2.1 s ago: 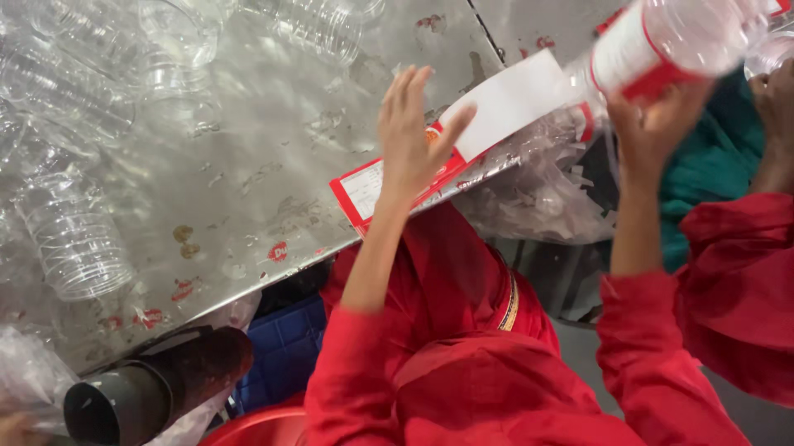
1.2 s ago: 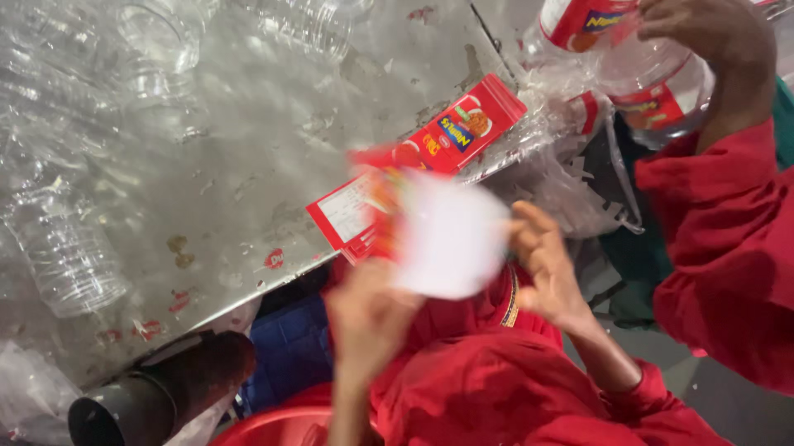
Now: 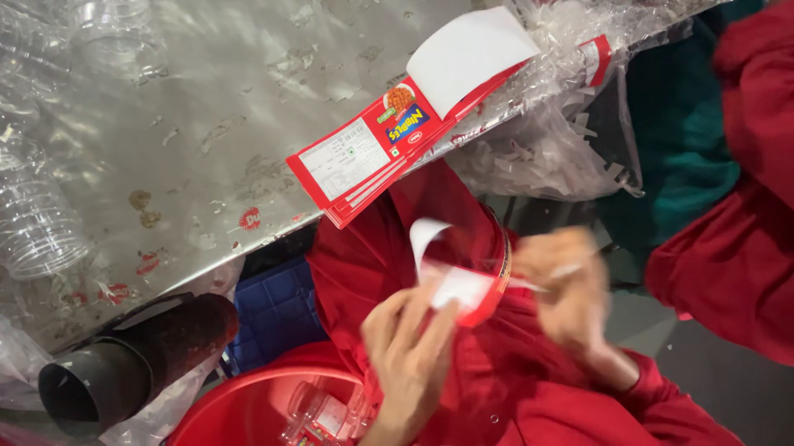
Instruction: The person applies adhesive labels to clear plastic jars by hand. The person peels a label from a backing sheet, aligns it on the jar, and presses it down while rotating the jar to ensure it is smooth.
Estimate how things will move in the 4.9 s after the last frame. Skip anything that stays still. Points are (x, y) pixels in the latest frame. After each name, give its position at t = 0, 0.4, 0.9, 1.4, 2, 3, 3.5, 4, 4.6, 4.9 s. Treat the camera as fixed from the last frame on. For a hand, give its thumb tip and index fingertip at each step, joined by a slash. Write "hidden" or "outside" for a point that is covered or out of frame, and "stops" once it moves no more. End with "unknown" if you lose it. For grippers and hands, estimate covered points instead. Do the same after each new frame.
clear plastic jar: hidden hidden hidden hidden hidden (451, 195) (520, 365) (553, 382) (472, 254) (453, 274)
red noodles label: (459, 279) (428, 328) (463, 277) (479, 276) (471, 309) (779, 275) (534, 381) (537, 375) (466, 254) (464, 267)
left hand: (448, 323)/(447, 308) (390, 433)/(404, 408) (473, 339)/(464, 316) (485, 334)/(482, 327) (439, 345)/(465, 331) (392, 242)/(379, 239) (487, 387)/(467, 362) (462, 394)/(473, 342) (450, 310)/(424, 257) (471, 310)/(447, 285)
right hand: (589, 285)/(566, 280) (465, 260)/(462, 248) (488, 327)/(497, 292) (479, 296)/(477, 306) (610, 112)/(605, 103) (750, 265)/(764, 238) (528, 375)/(524, 317) (489, 359)/(464, 304) (498, 300)/(506, 293) (482, 297)/(537, 214)

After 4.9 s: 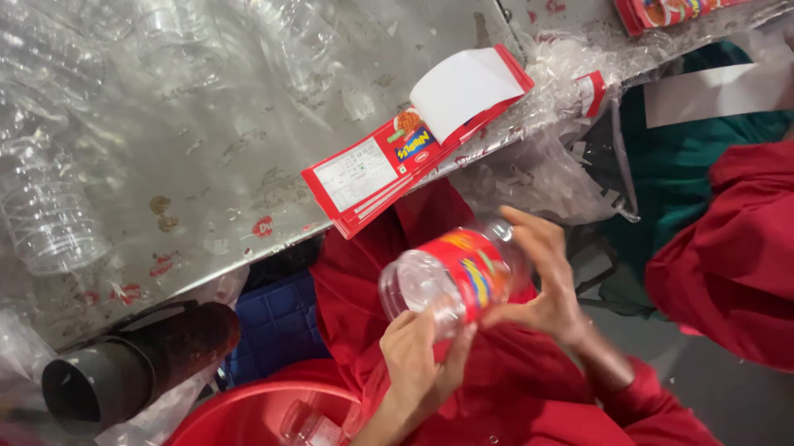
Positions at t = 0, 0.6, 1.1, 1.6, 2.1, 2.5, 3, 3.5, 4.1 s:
clear plastic jar: (457, 276) outside outside stops
red noodles label: (466, 270) outside outside hidden hidden hidden hidden hidden hidden
red noodles label: (417, 129) (438, 107) (416, 291) (470, 273) (480, 273) (469, 272) (471, 321) (457, 277) (476, 275)
left hand: (472, 318)/(449, 292) (433, 77)/(431, 79) (452, 333)/(445, 331) (487, 332)/(487, 318) (492, 337)/(489, 330) (495, 341)/(491, 341) (460, 386)/(467, 378) (478, 333)/(475, 295) (496, 330)/(493, 333)
right hand: (483, 304)/(537, 225) (578, 23)/outside (512, 330)/(511, 242) (492, 340)/(505, 310) (485, 334)/(492, 320) (489, 338)/(496, 318) (491, 298)/(483, 283) (498, 333)/(502, 290) (516, 269)/(496, 276)

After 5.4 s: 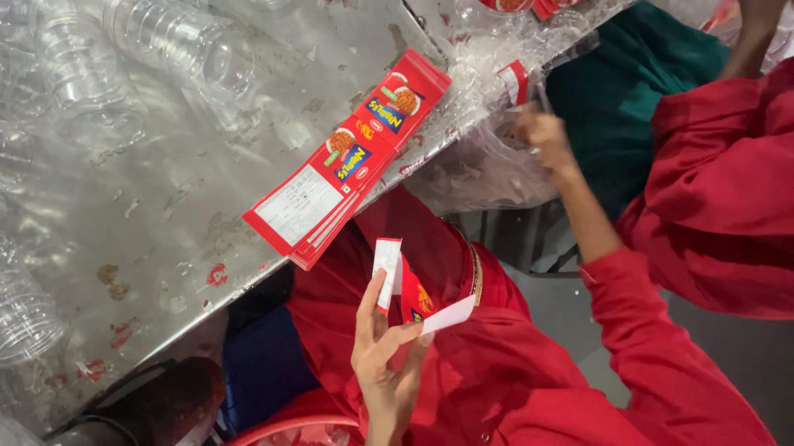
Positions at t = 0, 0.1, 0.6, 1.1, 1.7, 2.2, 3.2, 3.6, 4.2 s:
clear plastic jar: hidden hidden hidden hidden hidden hidden (301, 123) (464, 392) (473, 403)
red noodles label: (416, 295) (414, 293) (408, 300) (408, 297) (401, 298) (463, 345) (593, 311) (602, 365) (494, 402)
clear plastic bag of scraps: (486, 167) (486, 166) (491, 186) (498, 187) (486, 181) stops
left hand: (431, 332)/(426, 325) (426, 329)/(422, 322) (415, 324)/(408, 319) (416, 326)/(411, 320) (420, 328)/(413, 320) (447, 393)/(447, 373) (283, 180)/(268, 173) (419, 388)/(419, 378) (443, 427)/(438, 403)
right hand: (539, 95)/(538, 99) (514, 104)/(516, 104) (446, 235)/(428, 213) (529, 202)/(514, 172) (541, 190)/(550, 151) (476, 335)/(477, 319) (584, 287)/(560, 271) (512, 373)/(501, 326) (496, 346)/(472, 273)

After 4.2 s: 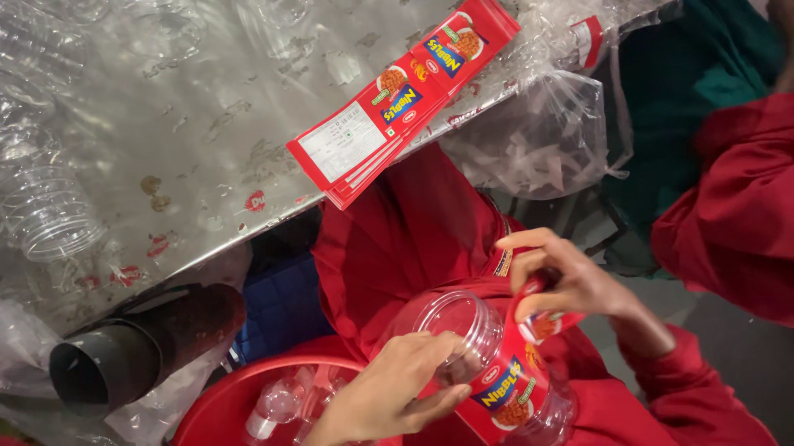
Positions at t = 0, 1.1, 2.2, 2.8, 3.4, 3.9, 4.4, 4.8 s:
clear plastic jar: (496, 369) (447, 236) outside outside stops
red noodles label: (515, 372) (445, 236) (417, 9) outside stops
red noodles label: (404, 97) (404, 97) (463, 253) (489, 223) (463, 254) (415, 281) (442, 222) (469, 235)
left hand: (464, 388)/(462, 365) (433, 292)/(406, 243) (445, 70)/(449, 22) (490, 259)/(477, 227) (484, 301)/(484, 299) (339, 361)/(323, 326) (467, 289)/(460, 282) (471, 288)/(469, 277)
right hand: (520, 320)/(504, 245) (475, 267)/(482, 260) (478, 218)/(482, 194) (463, 278)/(486, 248) (476, 285)/(479, 277) (475, 231)/(472, 217) (479, 278)/(486, 262) (482, 266)/(478, 276)

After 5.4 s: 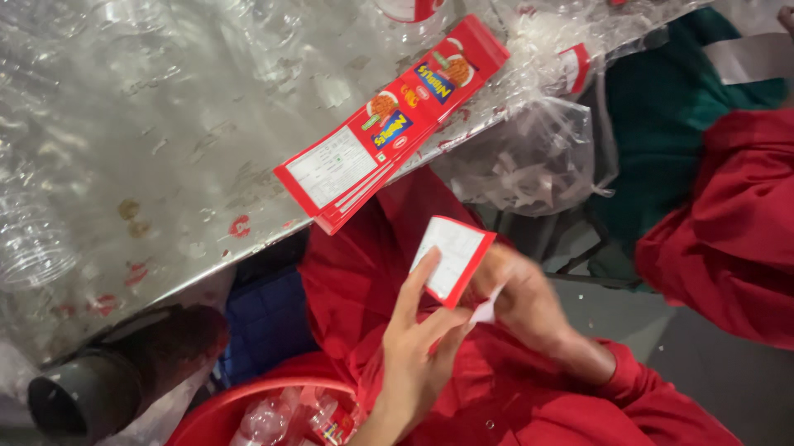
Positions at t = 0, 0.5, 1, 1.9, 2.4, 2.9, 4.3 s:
clear plastic jar: (254, 17) (254, 17) (254, 17) (268, 53) (504, 360) (519, 381) (585, 128)
red noodles label: (455, 266) (441, 292) (453, 299) (705, 269) (515, 395) (528, 385) (612, 127)
clear plastic bag of scraps: (521, 159) (524, 158) (547, 156) stops
left hand: (464, 322)/(463, 317) (427, 340)/(440, 323) (445, 335)/(457, 320) (298, 110)/(272, 108) (472, 397)/(459, 373) (458, 418)/(468, 385) (439, 203)/(389, 154)
right hand: (513, 262)/(501, 276) (606, 106)/(563, 113) (594, 156)/(597, 145) (690, 256)/(693, 228) (515, 381)/(522, 311) (519, 336)/(506, 292) (526, 190)/(578, 113)

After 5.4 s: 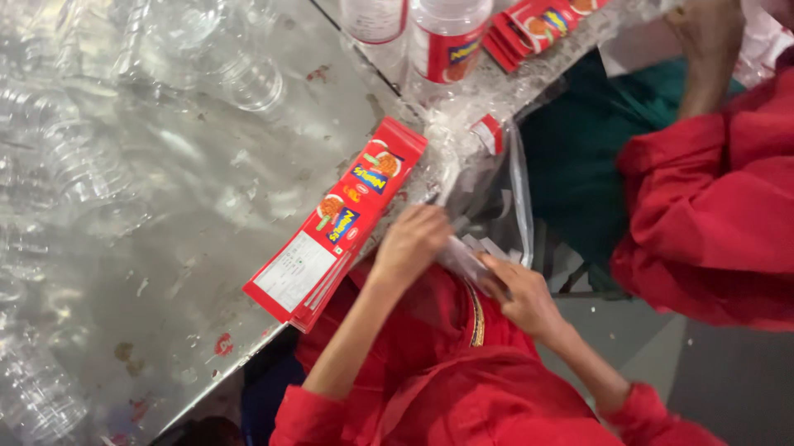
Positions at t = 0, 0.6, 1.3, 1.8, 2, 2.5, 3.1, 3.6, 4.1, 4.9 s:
clear plastic bag of scraps: (481, 217) (489, 196) (495, 200) (500, 211) (499, 201) (491, 209) (469, 200) (480, 212) stops
left hand: (442, 237)/(448, 230) (450, 236)/(453, 229) (446, 239)/(450, 228) (449, 252)/(456, 241) (452, 235)/(457, 226) (467, 258)/(477, 245) (422, 239)/(443, 217) (431, 307)/(422, 283) (272, 316)/(225, 301) (334, 318)/(270, 281)
right hand: (485, 288)/(485, 259) (520, 121)/(522, 125) (572, 97)/(556, 109) (538, 85)/(565, 84) (536, 73)/(573, 65) (546, 177)/(552, 171) (489, 215)/(501, 174) (527, 206)/(523, 193) (342, 292)/(317, 283) (345, 245)/(352, 242)

